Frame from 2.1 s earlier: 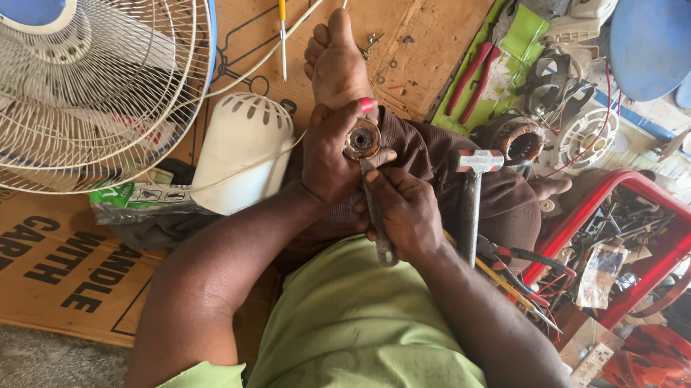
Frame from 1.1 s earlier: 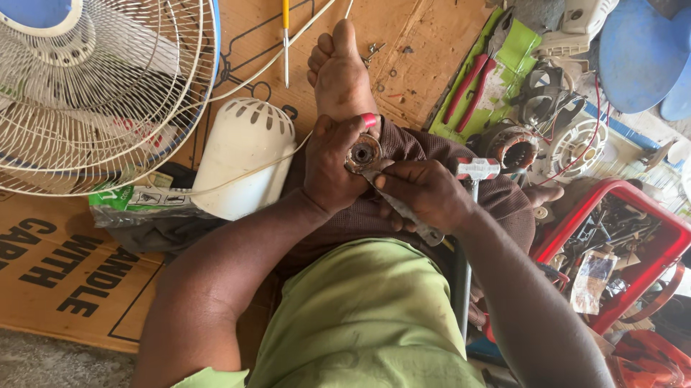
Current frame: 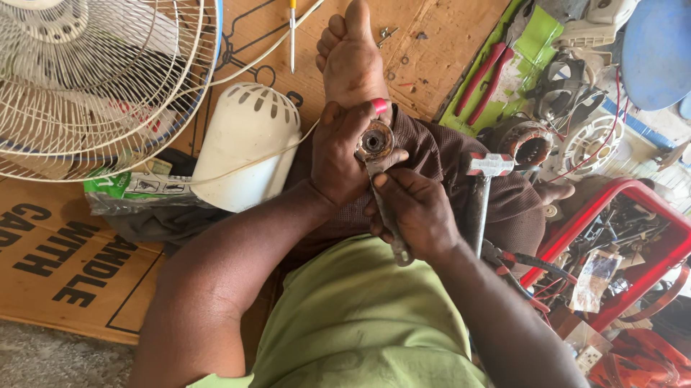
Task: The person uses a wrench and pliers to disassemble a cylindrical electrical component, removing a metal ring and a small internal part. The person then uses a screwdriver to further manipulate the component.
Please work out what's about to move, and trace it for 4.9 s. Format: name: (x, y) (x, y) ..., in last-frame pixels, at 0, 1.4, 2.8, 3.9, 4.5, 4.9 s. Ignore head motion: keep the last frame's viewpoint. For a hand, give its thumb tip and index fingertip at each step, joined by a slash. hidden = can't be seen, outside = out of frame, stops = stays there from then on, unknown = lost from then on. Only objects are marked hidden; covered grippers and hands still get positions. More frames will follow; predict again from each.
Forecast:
flat metal wrench: (388, 213) (392, 210) (404, 207) (400, 208) (389, 211) (387, 207)
right hand: (380, 178)/(370, 191) (387, 170)/(378, 186) (392, 172)/(386, 187) (386, 173)/(381, 192) (387, 168)/(376, 180) (384, 166)/(373, 180)

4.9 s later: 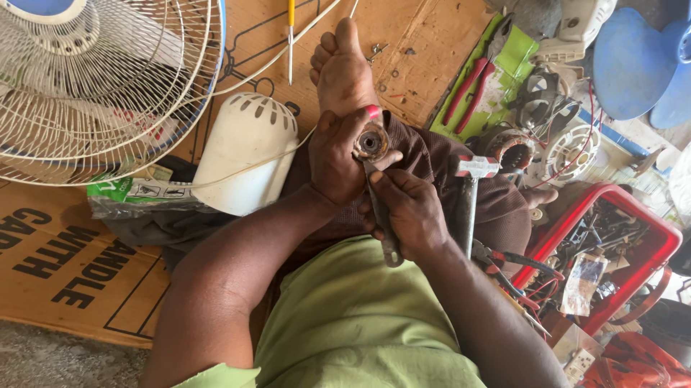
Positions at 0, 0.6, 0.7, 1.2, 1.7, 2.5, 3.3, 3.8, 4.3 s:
cylindrical motor rotor: (370, 143) (357, 148) (361, 148) (366, 149) (371, 157) stops
flat metal wrench: (381, 213) (395, 212) (398, 210) (387, 219) (398, 226) (398, 225) (397, 227) (392, 228) (388, 227)
metal ring: (370, 143) (357, 148) (361, 148) (366, 149) (371, 157) stops
left hand: (398, 155)/(375, 112) (382, 165)/(358, 110) (385, 162)/(368, 107) (394, 161)/(375, 115) (400, 155)/(379, 122) stops
right hand: (378, 173)/(367, 187) (378, 177)/(368, 187) (380, 179)/(372, 186) (383, 179)/(372, 193) (388, 185)/(380, 201) (393, 187)/(384, 204) (389, 187)/(383, 206) (390, 194)/(378, 204) (386, 194)/(374, 200)

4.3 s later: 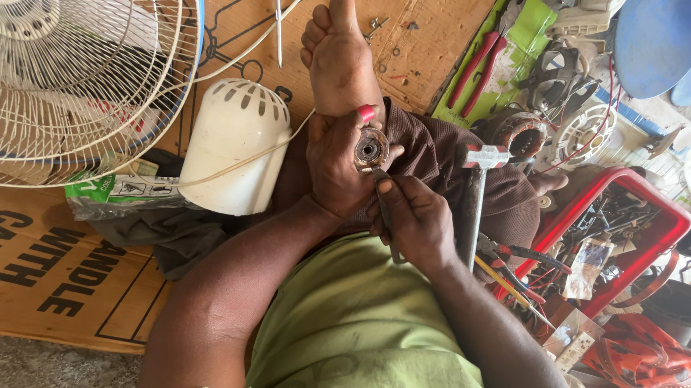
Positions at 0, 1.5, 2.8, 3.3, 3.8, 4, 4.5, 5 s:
flat metal wrench: (388, 217) (394, 201) (416, 203) (418, 198) (425, 202) (420, 201) (412, 200) (405, 196)
left hand: (403, 145)/(372, 109) (397, 148)/(375, 115) (391, 149)/(374, 118) (382, 161)/(379, 121) (393, 150)/(384, 116) (384, 151)/(385, 115) (384, 147)/(381, 115) (379, 148)/(375, 110)
right hand: (386, 183)/(373, 188) (391, 179)/(383, 187) (398, 173)/(392, 188) (402, 171)/(395, 183) (404, 165)/(398, 180) (407, 169)/(398, 179) (404, 163)/(395, 179) (388, 156)/(381, 170)

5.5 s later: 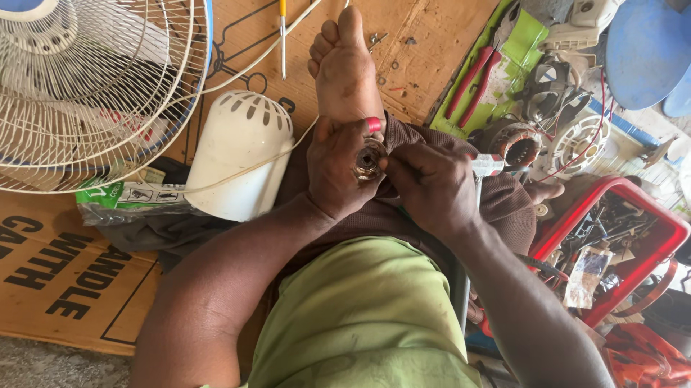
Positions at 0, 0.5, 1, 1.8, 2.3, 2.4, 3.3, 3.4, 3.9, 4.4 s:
metal ring: (368, 161) (369, 156) (374, 152) (374, 157) (368, 150) (372, 149) (370, 156) (369, 157) (375, 158) (375, 174)
left hand: (383, 154)/(379, 125) (383, 155)/(370, 109) (392, 160)/(364, 95) (392, 181)/(372, 99) (382, 175)/(375, 100) (381, 172)/(374, 99) (380, 183)/(383, 104) (380, 186)/(384, 108) (389, 171)/(381, 111) (383, 163)/(375, 118)
right hand: (384, 162)/(392, 160) (379, 168)/(383, 142) (383, 146)/(387, 120) (393, 155)/(391, 144) (382, 150)/(382, 136) (382, 154)/(374, 127) (389, 169)/(383, 157) (389, 171)/(382, 159) (395, 160)/(389, 140) (392, 172)/(392, 160)

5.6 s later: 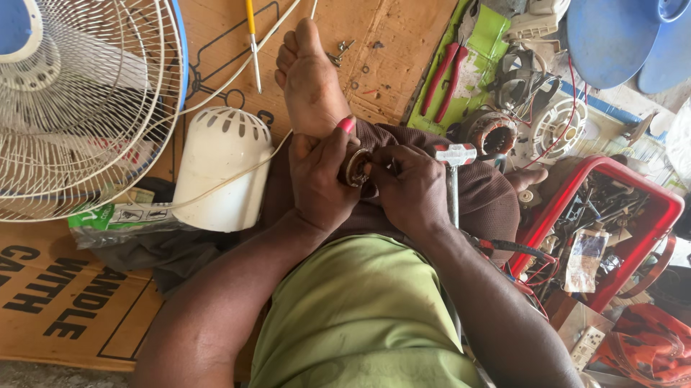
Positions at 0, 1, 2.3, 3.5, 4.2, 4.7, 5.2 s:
cylindrical motor rotor: (357, 168) (366, 155) (356, 168) (358, 152) stops
metal ring: (361, 168) (371, 156) (359, 169) (361, 153) stops
left hand: (367, 155)/(352, 120) (369, 157)/(359, 107) (365, 164)/(351, 121) (368, 162)/(354, 107) stops
right hand: (372, 168)/(375, 158) (378, 153)/(378, 135) (375, 177)/(374, 168) (371, 177)/(366, 163) (361, 167)/(363, 153) (370, 162)/(366, 150) (372, 164)/(369, 149)

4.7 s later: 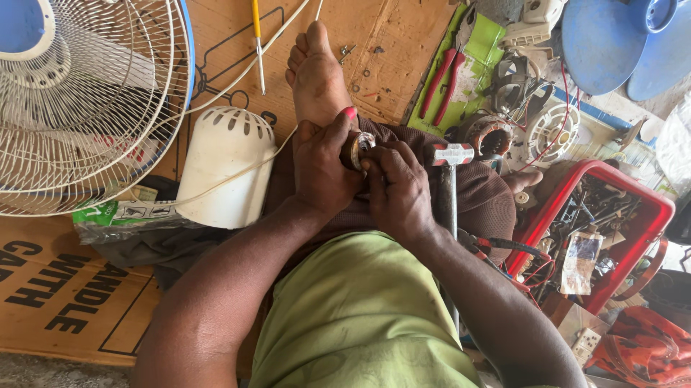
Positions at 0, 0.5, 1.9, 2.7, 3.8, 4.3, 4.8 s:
cylindrical motor rotor: (360, 151) (356, 150) (337, 126) (325, 144) (296, 136) (257, 119) (263, 131)
flat metal wrench: hidden hidden hidden (542, 132) (413, 247) (406, 234) (404, 241)
metal ring: (364, 150) (360, 151) (344, 126) hidden hidden hidden hidden
left hand: (368, 156)/(354, 109) (365, 159)/(352, 107) (334, 165)/(352, 127) (326, 169)/(345, 100) (330, 153)/(309, 84) (295, 127)/(257, 46) (301, 139)/(267, 57)
right hand: (371, 163)/(367, 151) (373, 165)/(369, 151) (354, 128)/(349, 119) (551, 54)/(534, 59) (395, 201)/(380, 187) (394, 194)/(377, 180) (382, 209)/(371, 187)

